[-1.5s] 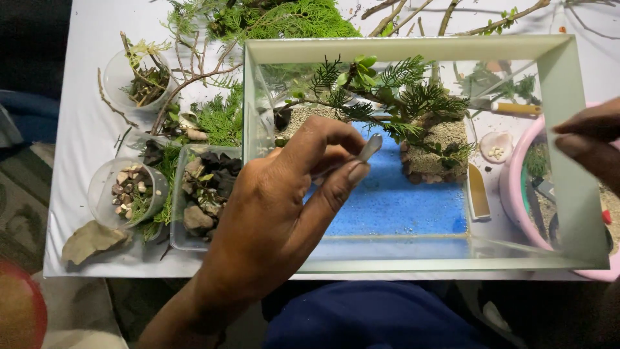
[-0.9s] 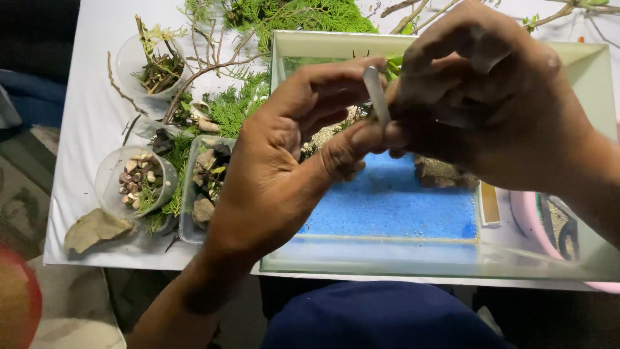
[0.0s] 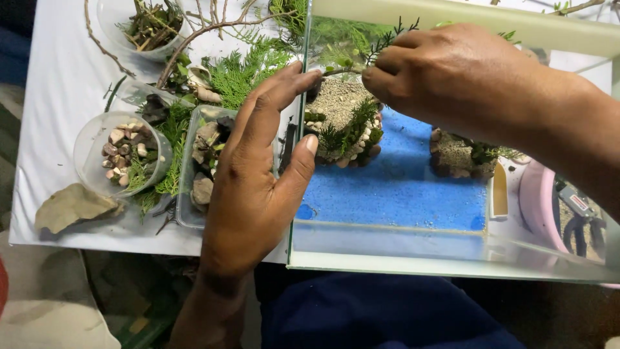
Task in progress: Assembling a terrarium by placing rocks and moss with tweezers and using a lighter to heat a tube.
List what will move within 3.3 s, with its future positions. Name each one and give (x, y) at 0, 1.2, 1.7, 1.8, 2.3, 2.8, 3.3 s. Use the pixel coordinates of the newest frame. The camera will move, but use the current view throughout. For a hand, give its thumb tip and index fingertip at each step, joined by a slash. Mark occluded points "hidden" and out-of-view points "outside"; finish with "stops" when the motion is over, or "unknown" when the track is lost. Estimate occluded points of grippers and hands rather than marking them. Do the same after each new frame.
right hand: (399, 81)/(404, 91) (404, 83)/(402, 93) (397, 65)/(400, 78) (399, 61)/(400, 75) (391, 54)/(401, 77) (394, 64)/(400, 72) (399, 63)/(441, 49)

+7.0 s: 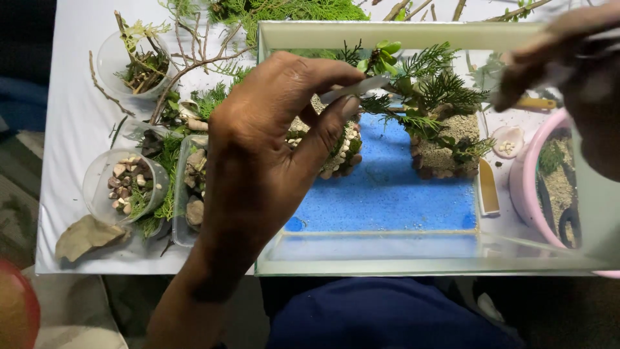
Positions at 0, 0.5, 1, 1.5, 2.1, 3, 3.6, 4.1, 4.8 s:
translucent white glue stick: (355, 89) (382, 61) (381, 87) (376, 87) (387, 96) (391, 101) stops
small lighter: hidden (439, 75) (426, 100) (426, 104) (420, 112) (409, 115) stops
left hand: (350, 99)/(358, 82) (356, 81)/(369, 50) (373, 105)/(366, 86) (367, 101)/(363, 84) (372, 110)/(368, 90) (379, 114)/(370, 95) stops
right hand: (581, 47)/(492, 47) (466, 42)/(429, 102) (440, 80)/(424, 124) (437, 78)/(425, 125) (424, 77)/(408, 135) (419, 76)/(387, 133) (415, 79)/(379, 125) (414, 81)/(370, 121) (413, 76)/(373, 125)

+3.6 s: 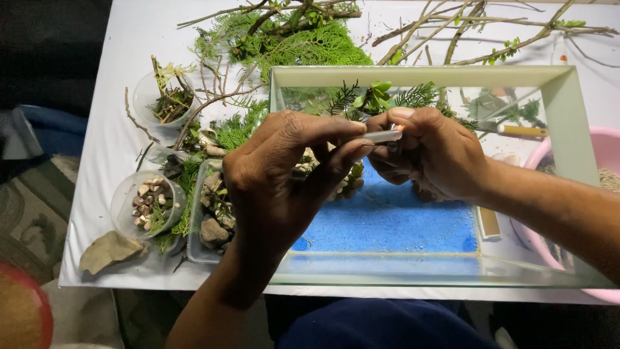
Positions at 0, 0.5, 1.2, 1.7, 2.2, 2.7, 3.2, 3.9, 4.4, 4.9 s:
right hand: (399, 113)/(371, 151) (399, 115)/(364, 148) (396, 111)/(365, 151) (398, 113)/(366, 146) (394, 111)/(368, 154) (395, 114)/(376, 152) (396, 110)/(385, 155) (396, 110)/(389, 156) (397, 115)/(378, 154) (393, 115)/(380, 159)

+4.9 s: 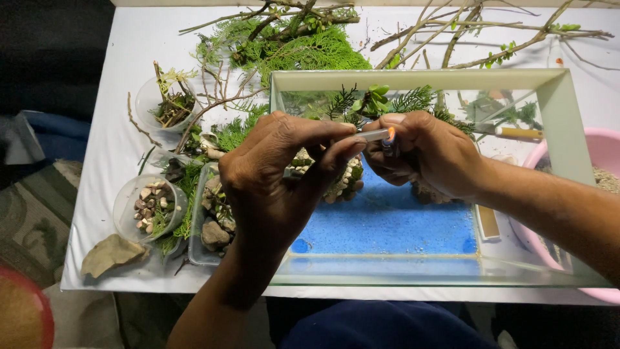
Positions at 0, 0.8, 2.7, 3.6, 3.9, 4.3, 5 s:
translucent white glue stick: (366, 136) (365, 137) (361, 179) (377, 187) (344, 103) hidden hidden
small lighter: (388, 146) (388, 148) hidden hidden hidden (542, 221) (542, 221)
left hand: (355, 142)/(346, 134) (356, 141)/(346, 136) (347, 194)/(334, 183) (341, 195)/(310, 181) (283, 198)/(272, 160) (221, 217)/(226, 192) (226, 223)/(231, 205)
right hand: (391, 117)/(378, 160) (390, 119)/(366, 161) (557, 193)/(551, 183) (369, 219)/(332, 176) (330, 133)/(334, 131) (352, 135)/(355, 123) (349, 126)/(358, 137)

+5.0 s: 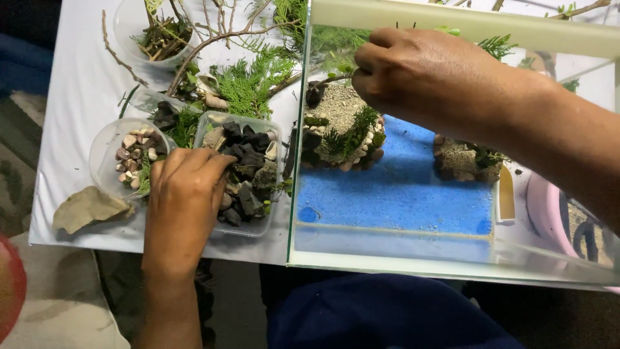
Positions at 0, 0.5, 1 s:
right hand: (388, 75)/(396, 90) (390, 81)/(397, 94) (400, 79)/(404, 90)

